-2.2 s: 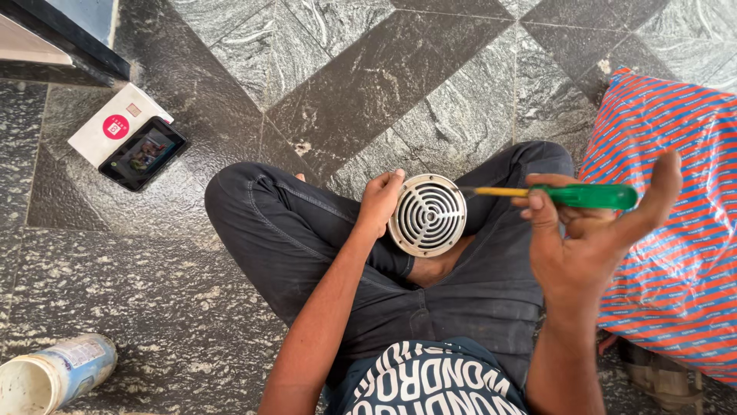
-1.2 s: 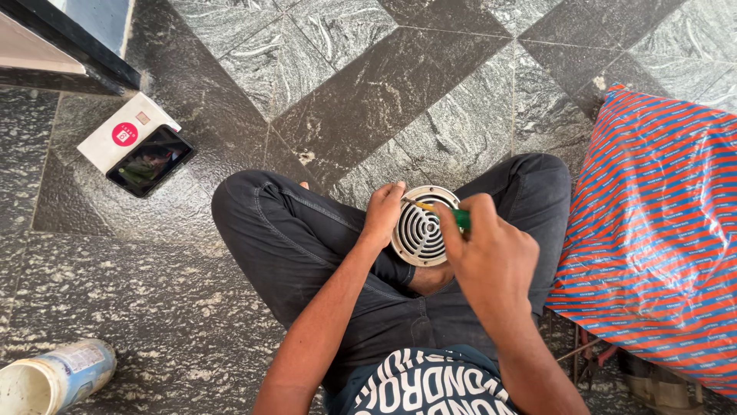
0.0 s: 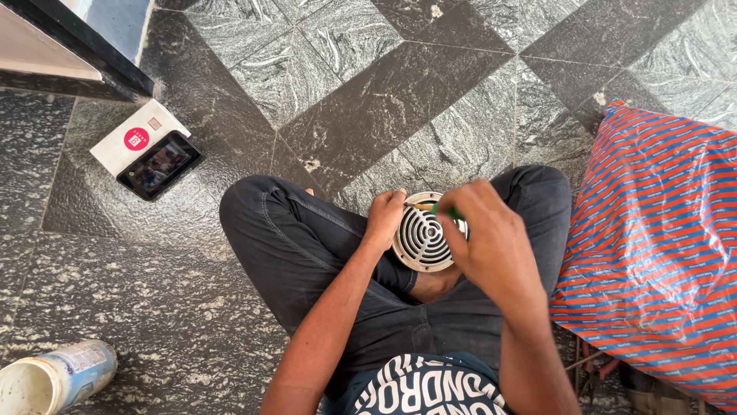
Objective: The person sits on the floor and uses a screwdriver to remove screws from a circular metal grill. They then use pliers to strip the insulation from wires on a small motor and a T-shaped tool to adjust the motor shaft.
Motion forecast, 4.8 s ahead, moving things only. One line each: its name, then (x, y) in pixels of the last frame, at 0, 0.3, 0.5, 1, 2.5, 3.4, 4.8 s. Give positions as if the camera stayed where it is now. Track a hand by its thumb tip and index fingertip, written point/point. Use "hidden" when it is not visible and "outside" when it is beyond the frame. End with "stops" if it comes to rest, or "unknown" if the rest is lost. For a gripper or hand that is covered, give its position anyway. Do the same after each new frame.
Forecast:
right hand: (436, 213)/(442, 202) (443, 208)/(463, 210) (436, 224)/(442, 216) (437, 211)/(456, 192) (425, 219)/(429, 207) (439, 195)/(468, 189) (446, 195)/(471, 186)

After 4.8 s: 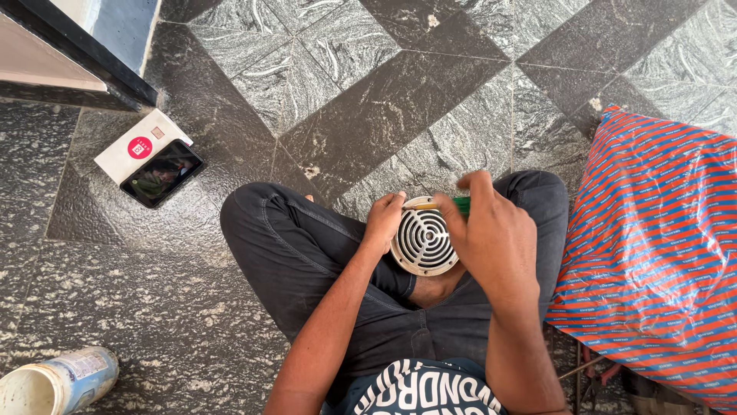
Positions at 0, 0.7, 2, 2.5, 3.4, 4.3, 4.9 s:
green-handled screwdriver: (447, 205) (443, 204) (444, 198) (464, 198) (463, 231) (432, 151) (446, 149)
right hand: (444, 200)/(468, 191) (440, 203)/(454, 177) (445, 191)/(467, 168) (469, 200)/(483, 174) (408, 208)/(417, 208) (419, 165)/(425, 155) (428, 150)/(427, 134)

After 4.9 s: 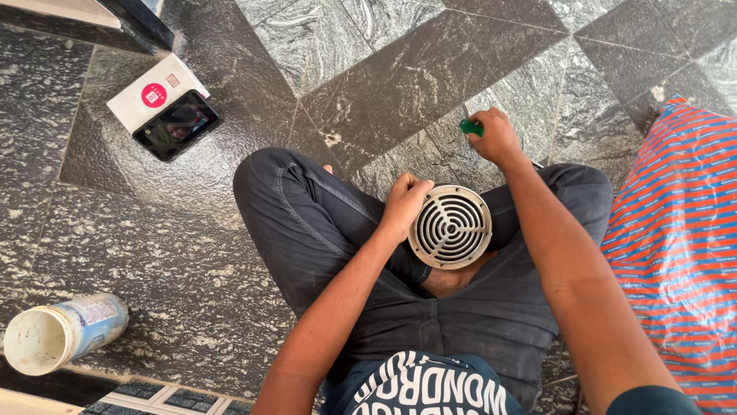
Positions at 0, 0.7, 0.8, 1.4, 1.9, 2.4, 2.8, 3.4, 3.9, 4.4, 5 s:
green-handled screwdriver: (478, 130) (494, 144) stops
circular metal grill: (450, 227) (446, 229) (445, 230) (558, 107) (533, 120) (531, 117) (529, 124) (529, 124) (529, 124) hidden hidden
black round diaphragm disc: hidden hidden hidden (441, 224) (441, 224) (442, 224) (440, 222) (493, 188) (533, 116) stops
left hand: (429, 181)/(420, 191) (416, 173)/(424, 179) (414, 174)/(418, 182) (448, 205)/(437, 189) (446, 203)/(436, 191) (447, 200)/(437, 191) (413, 169)/(431, 187) (408, 164)/(433, 184) (430, 195)/(438, 188) (430, 199)/(433, 187) (435, 202)/(432, 191)
right hand: (458, 129)/(460, 111) (414, 264)/(448, 190) (419, 264)/(442, 190) (511, 101)/(591, 70) (485, 120)/(557, 87) (481, 120)/(553, 81) (442, 211)/(466, 180) (489, 207)/(513, 185) (519, 105)/(553, 105) (511, 115)/(554, 97) (522, 114)/(539, 96)

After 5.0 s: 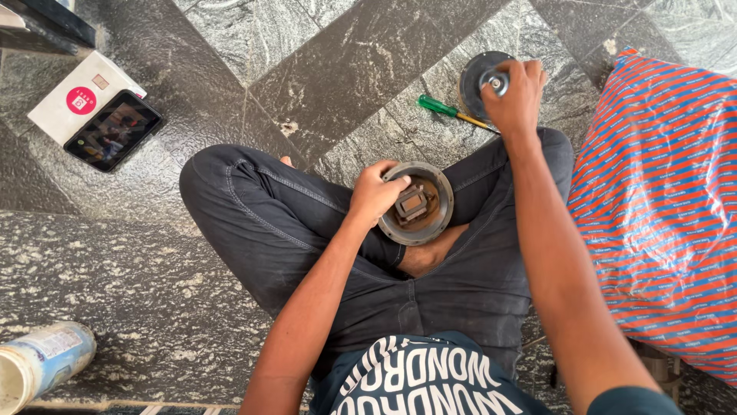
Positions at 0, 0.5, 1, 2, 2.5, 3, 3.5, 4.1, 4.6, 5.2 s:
green-handled screwdriver: (457, 114) (457, 114) (457, 114) (451, 115) (503, 138) (466, 206) (459, 200) (431, 166) (433, 161) (434, 158)
round metal housing with coil: (415, 203) (410, 151) (411, 178) (407, 187) (411, 197) (410, 195) (411, 194) (406, 188) stops
left hand: (406, 180)/(403, 169) (389, 167)/(377, 132) (368, 157)/(385, 154) (372, 176)/(391, 155) (386, 182)/(403, 165) (391, 154)/(406, 158) (392, 155)/(408, 159) (391, 144)/(403, 158) (389, 143)/(401, 154) (388, 146)/(398, 162)
right hand: (482, 80)/(497, 59) (430, 166)/(430, 139) (438, 175)/(435, 156) (433, 106)/(426, 90) (521, 147)/(585, 115) (477, 215)/(500, 217) (468, 205)/(486, 209) (424, 160)/(453, 162) (461, 126)/(443, 138) (472, 133)/(454, 140)

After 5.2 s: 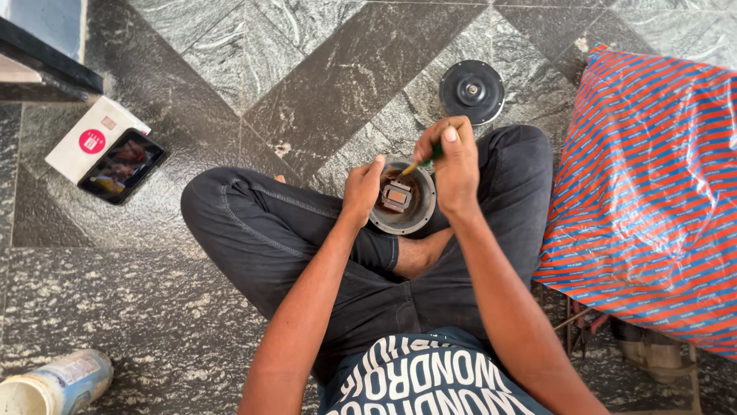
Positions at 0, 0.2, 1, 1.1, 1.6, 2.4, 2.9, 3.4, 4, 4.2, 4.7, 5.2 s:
green-handled screwdriver: (420, 161) (421, 163) (426, 166) (431, 166) (434, 182) (428, 189) (427, 178) (422, 174) (467, 217) (456, 218) (451, 216) (449, 213)
left hand: (380, 156)/(392, 172) (380, 156)/(388, 179) (382, 159)/(386, 174) (382, 160)/(384, 177) (378, 160)/(380, 181) (383, 156)/(384, 168) (381, 157)/(384, 168) (385, 159)/(388, 168) (389, 170)/(397, 173) (384, 171)/(393, 173) stops
right hand: (453, 134)/(437, 143) (461, 138)/(440, 146) (472, 130)/(462, 151) (474, 134)/(467, 154) (460, 174)/(448, 177) (442, 206)/(450, 201) (437, 188)/(444, 186) (432, 175)/(462, 189) (476, 232)/(477, 214) (463, 231)/(465, 215) (456, 228)/(456, 211) (458, 225)/(458, 210)

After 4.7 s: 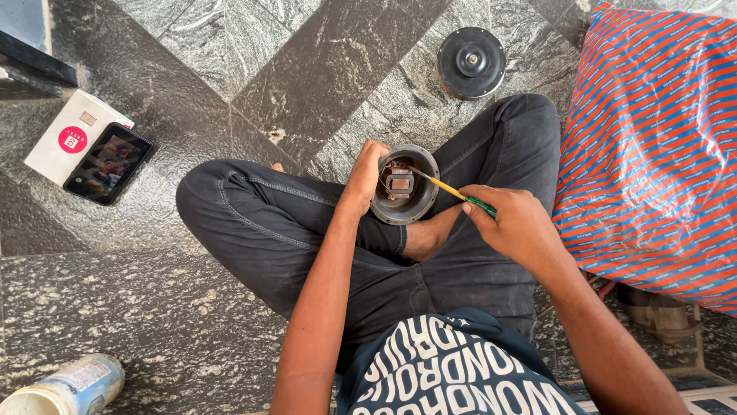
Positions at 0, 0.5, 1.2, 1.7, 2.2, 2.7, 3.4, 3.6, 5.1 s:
green-handled screwdriver: (458, 194) (456, 191) (439, 170) (433, 163) (460, 155) (441, 150) (438, 146) (433, 139) (473, 158)
left hand: (380, 150)/(389, 154) (383, 148)/(389, 155) (381, 151)/(382, 158) (381, 147)/(380, 152) (402, 143)/(394, 146) (403, 150)/(393, 148) (391, 140)/(385, 149) (382, 139)/(378, 153) (381, 139)/(373, 156)
right hand: (464, 206)/(463, 189) (465, 203)/(464, 187) (445, 173)/(447, 173) (455, 172)/(458, 163) (472, 156)/(472, 159) (451, 154)/(469, 151) (471, 74)/(458, 100) (472, 93)/(471, 96) (535, 115)/(527, 130)

